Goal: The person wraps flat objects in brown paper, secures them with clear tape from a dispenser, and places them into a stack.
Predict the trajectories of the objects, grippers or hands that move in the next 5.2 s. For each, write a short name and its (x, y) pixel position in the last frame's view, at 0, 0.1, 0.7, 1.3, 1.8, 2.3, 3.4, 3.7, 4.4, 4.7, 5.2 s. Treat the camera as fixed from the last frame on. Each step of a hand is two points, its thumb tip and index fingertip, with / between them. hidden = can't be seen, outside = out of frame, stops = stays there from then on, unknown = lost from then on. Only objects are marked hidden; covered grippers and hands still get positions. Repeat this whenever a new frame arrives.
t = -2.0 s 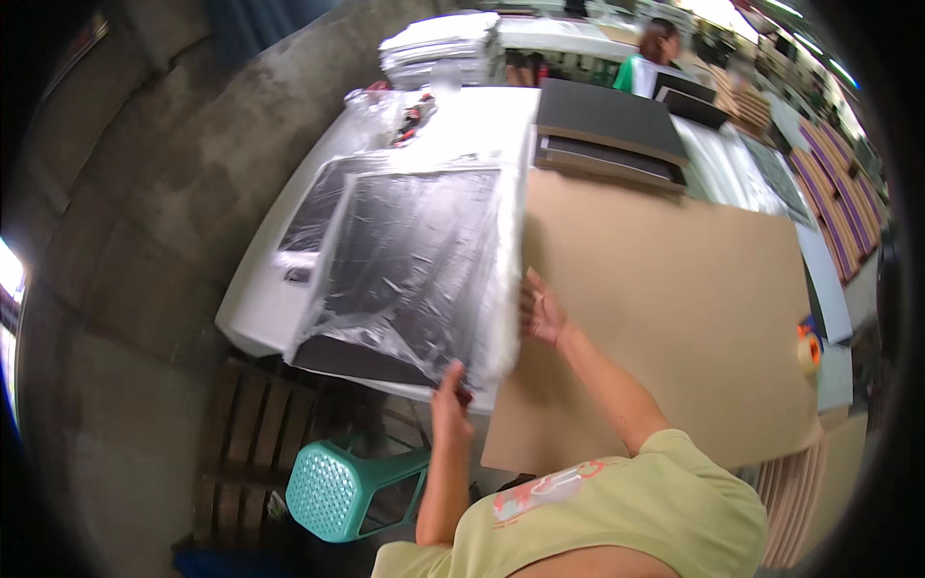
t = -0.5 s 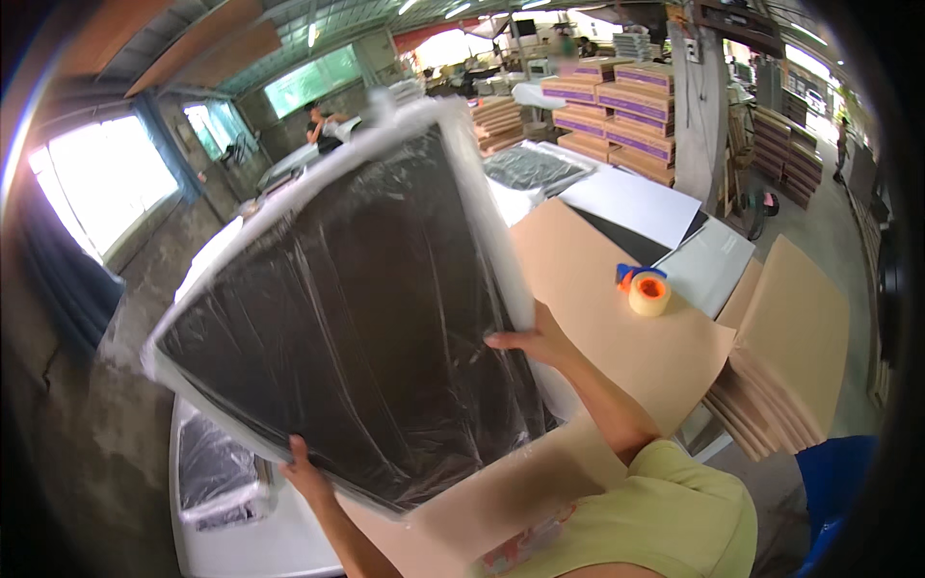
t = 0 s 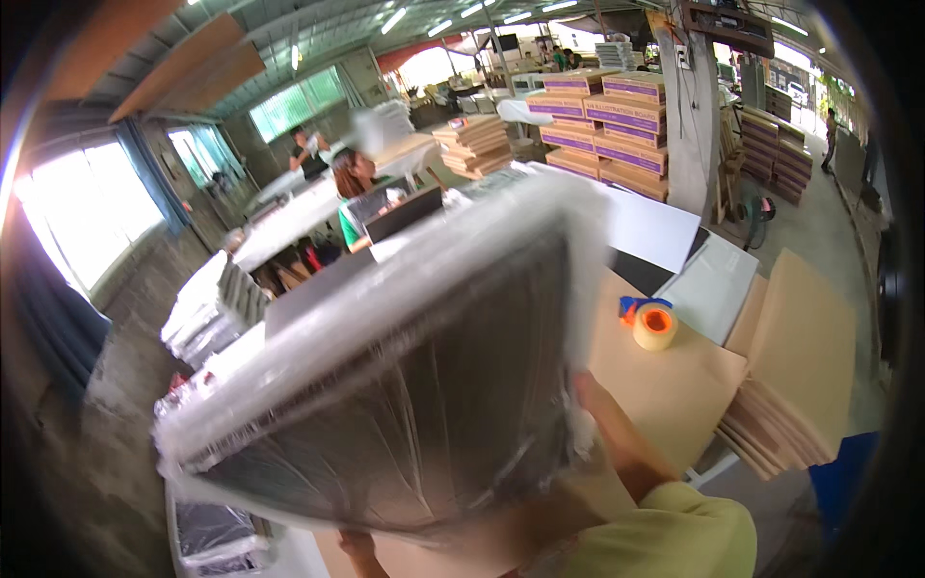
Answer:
large black panel bundle in clear plastic: (405, 376) (415, 377) (421, 399) (427, 403) (490, 435) (496, 427) (493, 425) (498, 421) (491, 430) (494, 429) (486, 435)
brown wrapping paper sheet: (607, 419) (607, 419) (607, 419) (607, 419) (607, 419) (607, 419) (325, 545) (319, 536) (292, 554) (317, 547) (519, 500)
left hand: (338, 544)/(332, 498) (342, 542)/(337, 500) (389, 508)/(354, 489) (399, 504)/(384, 488) (442, 480)/(442, 497) (403, 482)/(381, 499) (346, 565)/(337, 568) (340, 567)/(325, 561) (313, 551)/(307, 549) (327, 537)/(305, 515) (382, 523)/(377, 511)
right hand: (558, 409)/(569, 372) (562, 401)/(572, 365) (571, 372)/(576, 347) (562, 378)/(567, 364) (554, 385)/(572, 380) (549, 381)/(572, 379) (547, 378)/(570, 373) (553, 374)/(579, 366) (549, 377)/(573, 372) (545, 380)/(568, 374) (531, 391)/(554, 388)

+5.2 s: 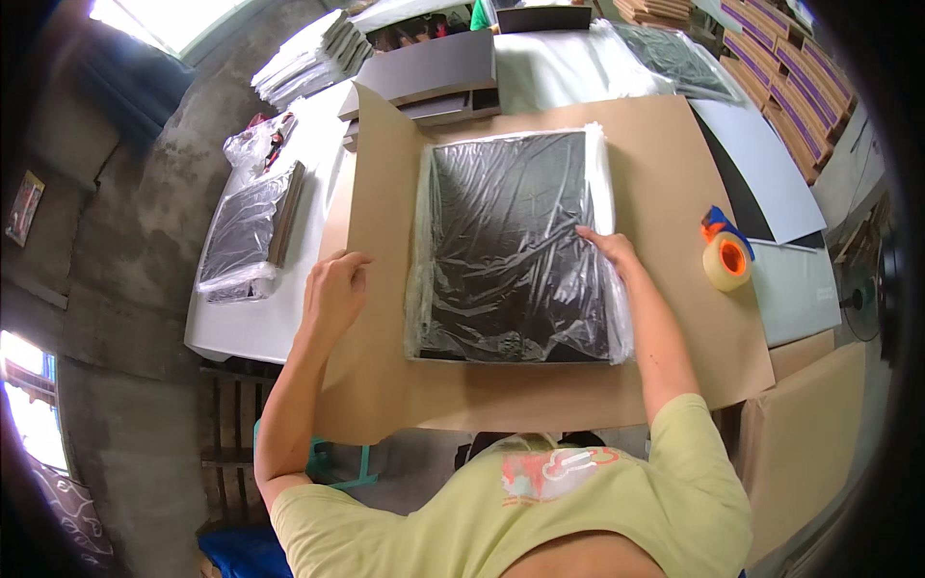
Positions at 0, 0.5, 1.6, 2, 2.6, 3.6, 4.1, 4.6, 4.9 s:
large black panel bundle in clear plastic: (516, 246) (533, 252) (615, 237) stops
brown wrapping paper sheet: (405, 267) (452, 282) (533, 271) (528, 280) (520, 276) (544, 271) (556, 268) (541, 276) (544, 277)
orange and blue tape dispenser: (726, 253) (726, 253) (726, 253) (726, 253) (726, 253) (772, 275) (782, 272) stops
left hand: (357, 271)/(361, 258) (446, 300)/(462, 239) (616, 338)/(611, 284) (576, 320)/(564, 286) (434, 210)/(429, 218) unknown
right hand: (581, 231)/(606, 246) (593, 231)/(613, 248) (599, 224)/(638, 235) (583, 253)/(636, 227) (587, 258)/(638, 231) (777, 279)/(789, 271) (742, 276)/(752, 278) (721, 188)/(730, 180) (749, 331)/(769, 332)

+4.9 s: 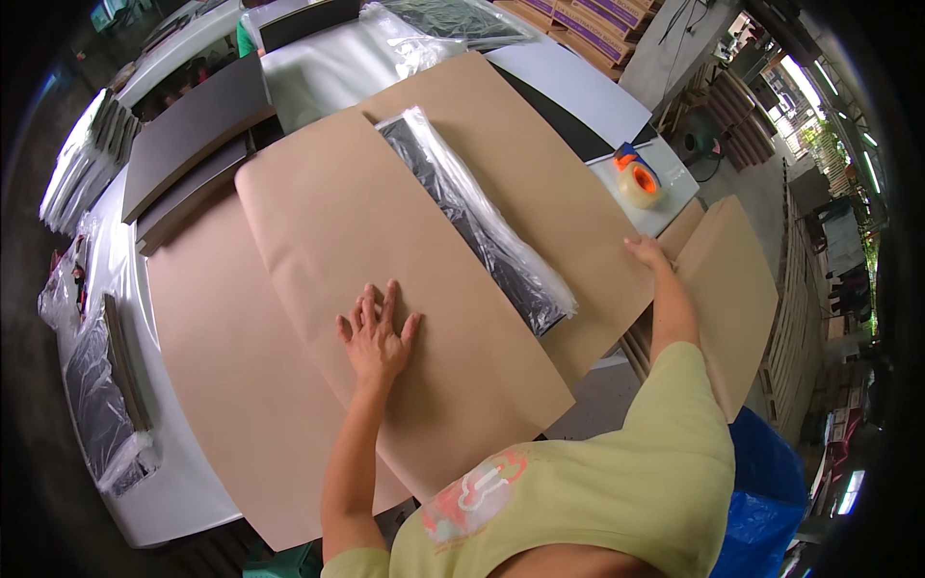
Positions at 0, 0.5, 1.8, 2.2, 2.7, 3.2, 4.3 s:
brown wrapping paper sheet: (412, 289) (467, 260) (406, 274) (410, 273) (426, 264) (411, 287) (416, 243)
orange and blue tape dispenser: (636, 176) (636, 176) (636, 176) (636, 176) (637, 191) (570, 134) (339, 206)
left hand: (415, 317)/(391, 284) (397, 321)/(378, 293) (393, 314)/(384, 330) (377, 317)/(375, 302) (361, 324)/(376, 301) (393, 308)/(391, 276) (328, 170)/(329, 169)
right hand: (628, 238)/(646, 229) (519, 334)/(508, 328) (469, 182)/(477, 185) (480, 192)/(485, 188) (651, 194)/(661, 180) (597, 144)/(596, 123) (335, 239)/(342, 217)

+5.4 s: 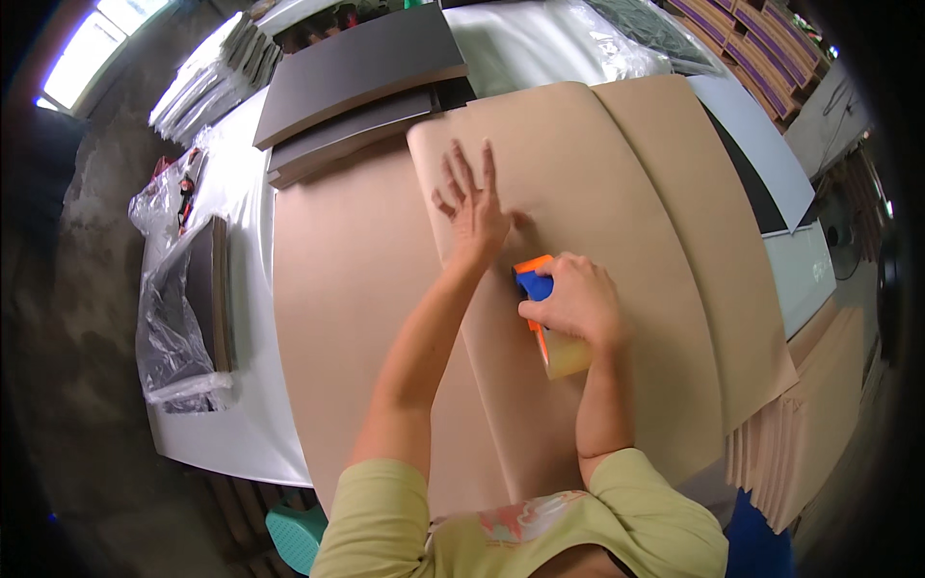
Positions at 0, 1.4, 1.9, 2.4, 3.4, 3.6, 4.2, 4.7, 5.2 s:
brown wrapping paper sheet: (578, 260) (579, 304) (579, 321) (571, 338) (593, 324) (593, 316) (576, 323) (564, 297) (594, 319)
orange and blue tape dispenser: (552, 318) (700, 477) (747, 279) (750, 286) stops
left hand: (523, 207)/(492, 154) (583, 343)/(579, 296) (581, 453)/(596, 417) (493, 483)/(543, 418) (511, 451)/(538, 430) (496, 447)/(526, 425) (505, 461)/(473, 421) (614, 465)/(598, 447) (519, 433)/(467, 432)
right hand: (536, 308)/(553, 290) (730, 450)/(706, 439) (762, 269)/(764, 264) (534, 534)/(539, 508) (720, 453)/(723, 448) (734, 393)/(750, 361) (688, 388)/(697, 345) (652, 472)/(653, 440) (705, 339)/(711, 316)

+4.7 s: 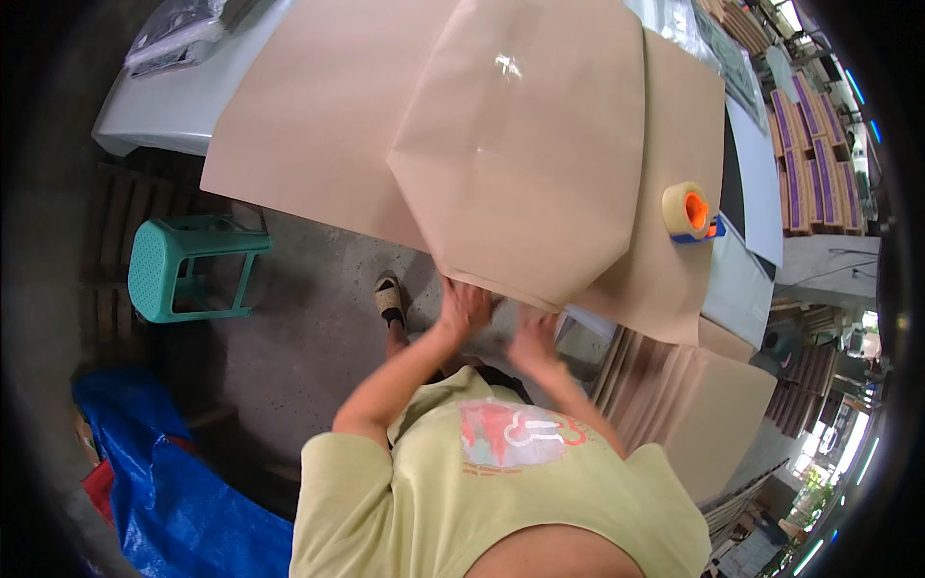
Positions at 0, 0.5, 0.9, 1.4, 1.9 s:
left hand: (485, 294)/(481, 262) (430, 143)/(382, 138) (465, 238)/(414, 193) (478, 167)/(490, 117) (498, 209)/(517, 150)
right hand: (517, 337)/(535, 300) (633, 224)/(646, 229) (571, 328)/(603, 300) (500, 194)/(508, 131) (502, 223)/(508, 172)

